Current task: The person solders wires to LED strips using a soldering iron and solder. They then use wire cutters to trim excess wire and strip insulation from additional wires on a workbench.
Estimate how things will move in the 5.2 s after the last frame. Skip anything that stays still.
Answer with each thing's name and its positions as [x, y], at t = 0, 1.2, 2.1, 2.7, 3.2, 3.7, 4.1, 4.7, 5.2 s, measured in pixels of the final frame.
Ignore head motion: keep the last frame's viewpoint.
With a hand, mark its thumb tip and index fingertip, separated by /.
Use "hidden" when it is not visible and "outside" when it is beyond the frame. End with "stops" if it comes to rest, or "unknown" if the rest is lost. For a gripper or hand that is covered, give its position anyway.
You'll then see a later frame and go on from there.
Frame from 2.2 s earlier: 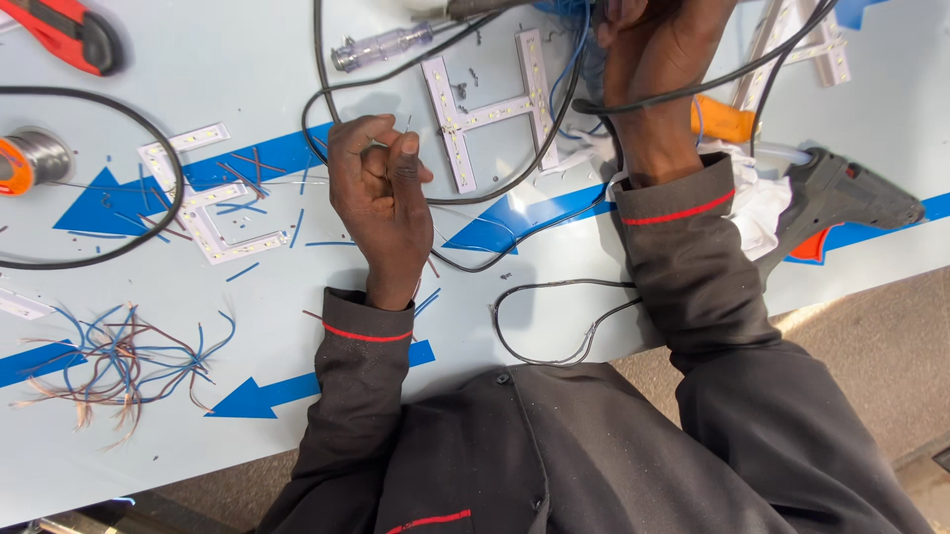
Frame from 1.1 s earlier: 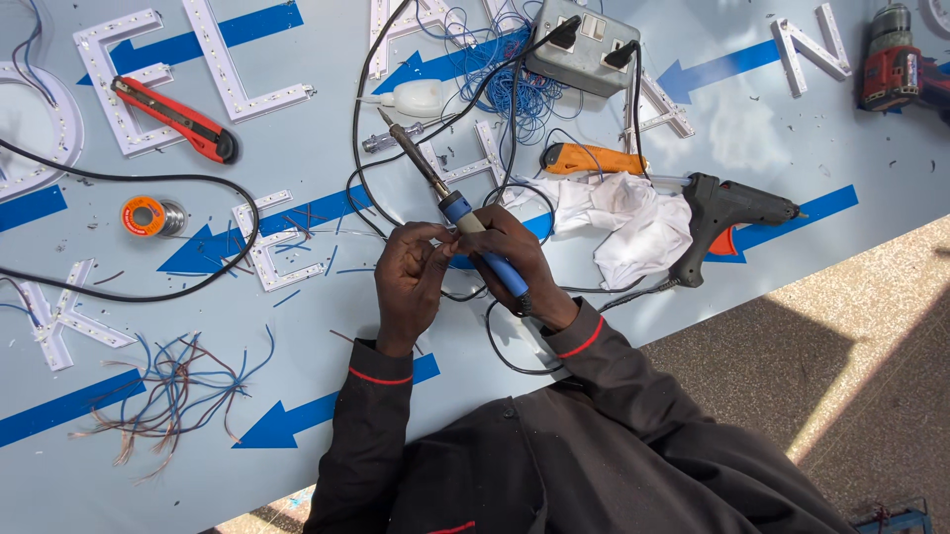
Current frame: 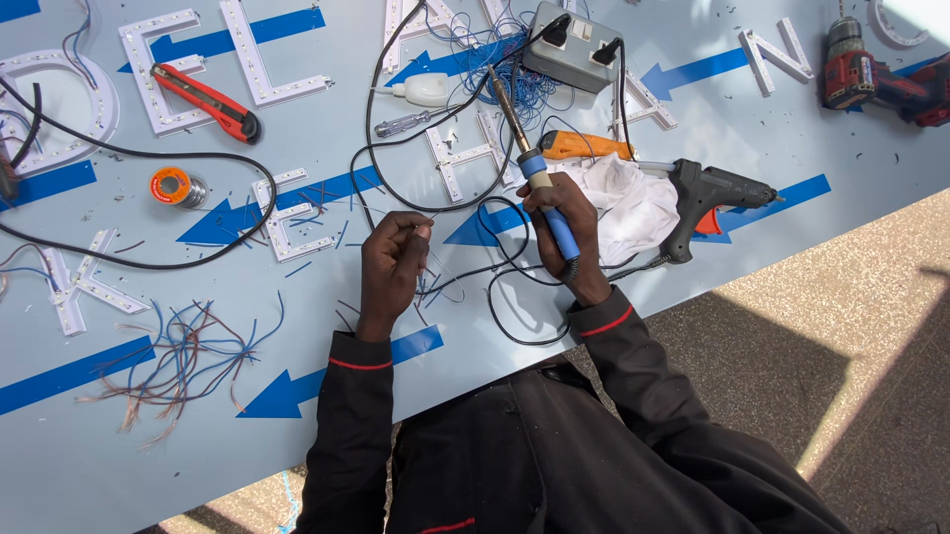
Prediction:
blue-handled soldering iron: [533, 165] [561, 183] [593, 165] [359, 65] [317, 46] stops
tangled bundle of blue and red wires: [497, 71] [497, 71] [497, 71] [497, 71] [497, 71] [497, 71] [497, 78] [497, 87] [513, 15]
short thin red wire: [426, 224] [447, 208] [457, 182] [353, 140] [357, 158] [365, 157] [445, 121] [461, 57] [476, 1]
left hand: [423, 228]/[433, 224] [443, 211]/[450, 207] [453, 185]/[456, 172] [346, 145]/[344, 131] [356, 161]/[359, 155] [359, 163]/[363, 148] [421, 129]/[444, 120] [499, 84]/[487, 56] outside
right hand: [531, 201]/[528, 208] [556, 225]/[554, 216] [586, 223]/[586, 203] [379, 123]/[366, 112] [459, 14]/outside [384, 60]/[379, 52] [458, 58]/[455, 30] [539, 117]/[524, 104] [559, 25]/outside

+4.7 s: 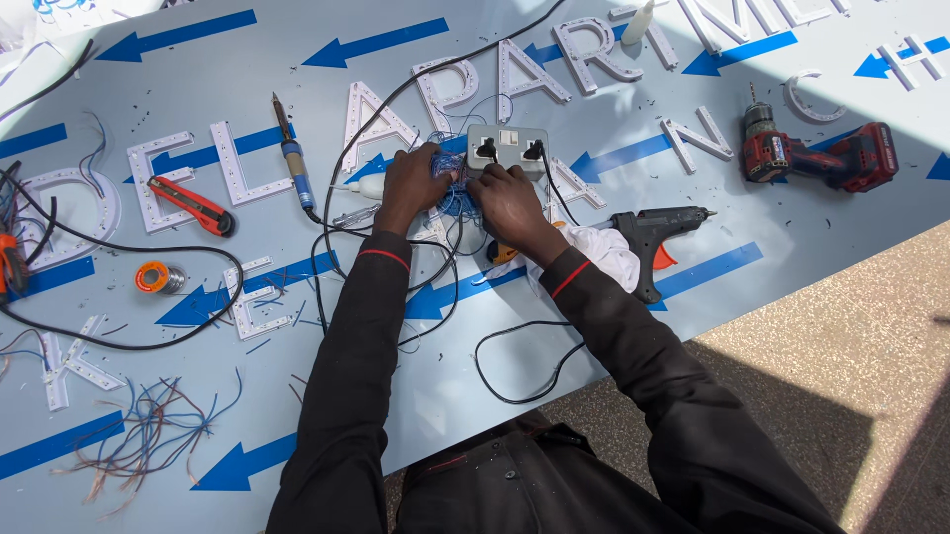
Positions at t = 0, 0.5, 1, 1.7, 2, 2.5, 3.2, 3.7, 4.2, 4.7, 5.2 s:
tangled bundle of blue and red wires: [453, 175] [453, 120] [267, 38] [194, 307] [207, 360] [192, 369] [232, 338] stops
short thin red wire: [391, 167] [401, 124] [133, 94] hidden hidden hidden hidden [291, 334] [317, 312] [299, 312] [301, 312]
left hand: [451, 174]/[441, 151] [441, 107]/[445, 101] outside [170, 275]/[170, 251] [206, 353]/[213, 325] [232, 343]/[242, 321] [253, 337]/[251, 290] [305, 342]/[246, 281] [310, 327]/[295, 293] [295, 318]/[297, 305] [297, 320]/[303, 314]
right hand: [484, 200]/[470, 191] [479, 134]/[472, 113] [419, 184]/[415, 118] [296, 384]/[276, 374] [257, 396]/[273, 380] [208, 349]/[210, 331] [246, 340]/[242, 323] [291, 335]/[277, 331] [317, 310]/[310, 308] [299, 309]/[294, 303] [305, 313]/[303, 315]

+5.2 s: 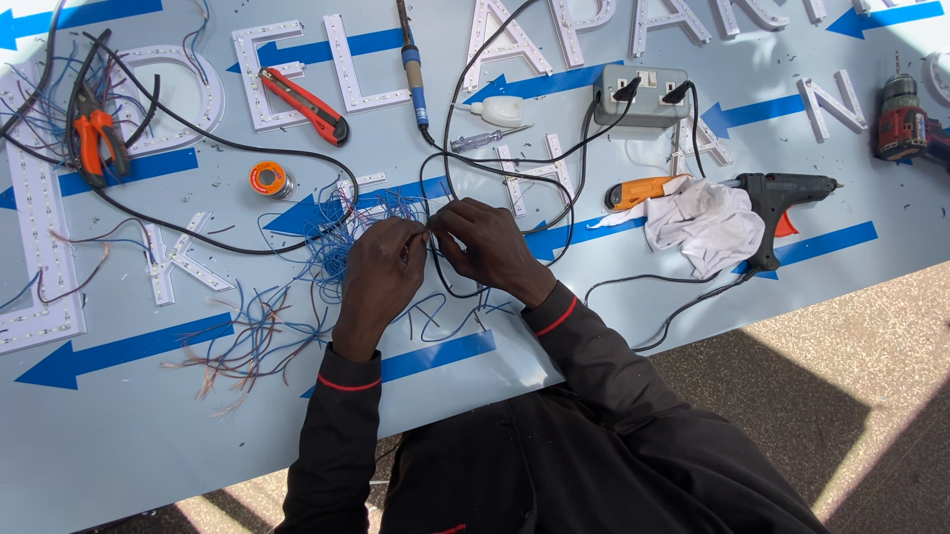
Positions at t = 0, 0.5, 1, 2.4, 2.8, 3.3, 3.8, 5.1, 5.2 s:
red utility knife: [304, 105] [304, 105] [304, 105] [293, 108] [345, 79] [424, 202] [423, 200] [405, 197] [401, 198]
short thin red wire: [427, 228] [445, 245] [410, 243] [302, 188] [298, 189] [333, 164] [360, 194] [356, 208] [353, 211]
left hand: [421, 236]/[425, 231] [445, 251]/[448, 245] [404, 240]/[411, 238] [278, 212]/[284, 205] [269, 209]/[280, 202] [314, 179]/[322, 171] [347, 193]/[354, 177] [356, 219]/[341, 202] [350, 225]/[330, 206]
right hand: [435, 230]/[432, 232] [453, 240]/[453, 242] [478, 174]/[478, 188] [311, 116]/[322, 121] [342, 110]/[338, 72] [429, 202]/[414, 200] [414, 210]/[418, 196] [399, 209]/[392, 182] [395, 211]/[384, 180]

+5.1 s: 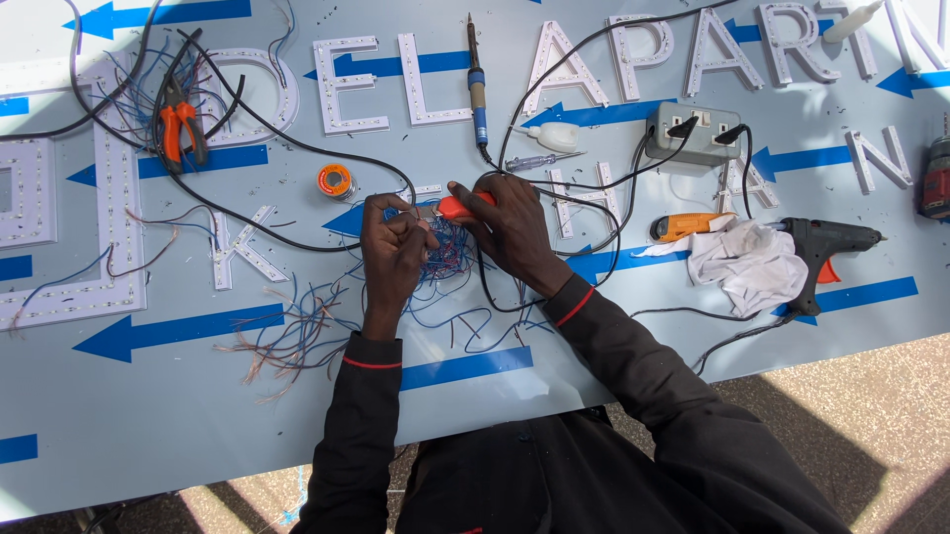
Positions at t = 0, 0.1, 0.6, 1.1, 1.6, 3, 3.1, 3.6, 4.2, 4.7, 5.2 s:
red utility knife: [462, 208] [457, 209] [442, 169] [428, 185] [448, 117] [466, 220] [465, 219] [460, 220] [553, 105] [528, 180] [458, 185]
short thin red wire: [414, 214] [410, 216] [385, 204] [414, 202] [430, 151] stops
left hand: [420, 224]/[409, 207] [414, 229]/[398, 210] [389, 218]/[361, 199] [407, 213]/[391, 178] [388, 217]/[383, 207] [415, 209]/[420, 203] [416, 211]/[419, 204] [417, 212]/[422, 212] [362, 215]/[371, 215] [402, 158]/[408, 136] [424, 215]/[421, 164]
right hand: [458, 219]/[455, 192] [454, 220]/[448, 190] [439, 180]/[432, 150] [407, 208]/[410, 183] [439, 145]/[443, 117] [473, 232]/[457, 206] [473, 232]/[457, 206] [476, 232]/[455, 207] [562, 122]/[550, 84] [514, 185]/[514, 159] [435, 207]/[439, 176]

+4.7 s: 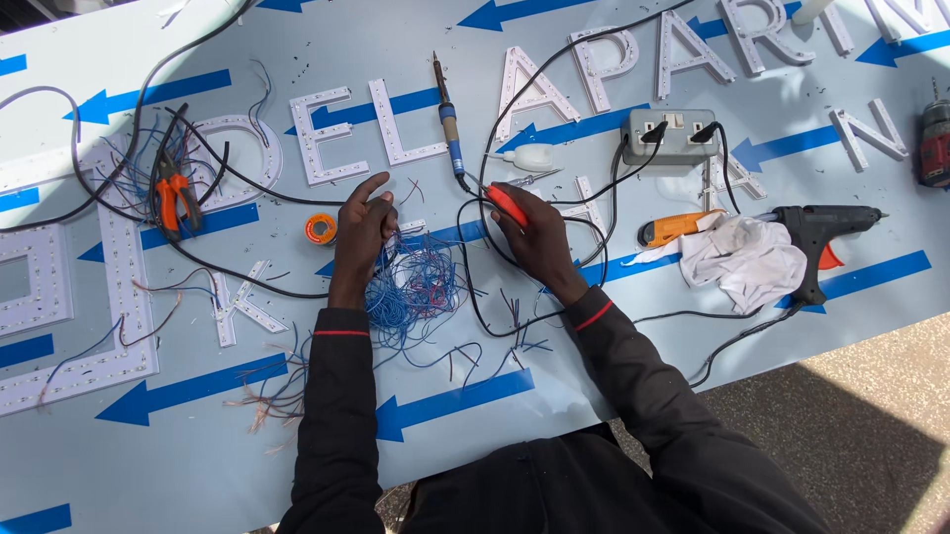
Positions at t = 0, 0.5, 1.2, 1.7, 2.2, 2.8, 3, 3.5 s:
red utility knife: [506, 205] [436, 221] [452, 249] [446, 245] [462, 221] [528, 149] [521, 180] [504, 207]
left hand: [384, 199]/[388, 176] [408, 253]/[399, 205] [391, 242]/[401, 231] [409, 251]/[414, 240] [421, 236]/[427, 236] [386, 201]/[389, 201] [402, 183]/[404, 181] [382, 213]/[385, 181]
right hand: [493, 211]/[490, 187] [416, 244]/[417, 214] [451, 260]/[436, 234] [464, 256]/[439, 234] [477, 221]/[463, 209] [523, 156]/[523, 133] [516, 187]/[515, 168] [489, 216]/[488, 200]

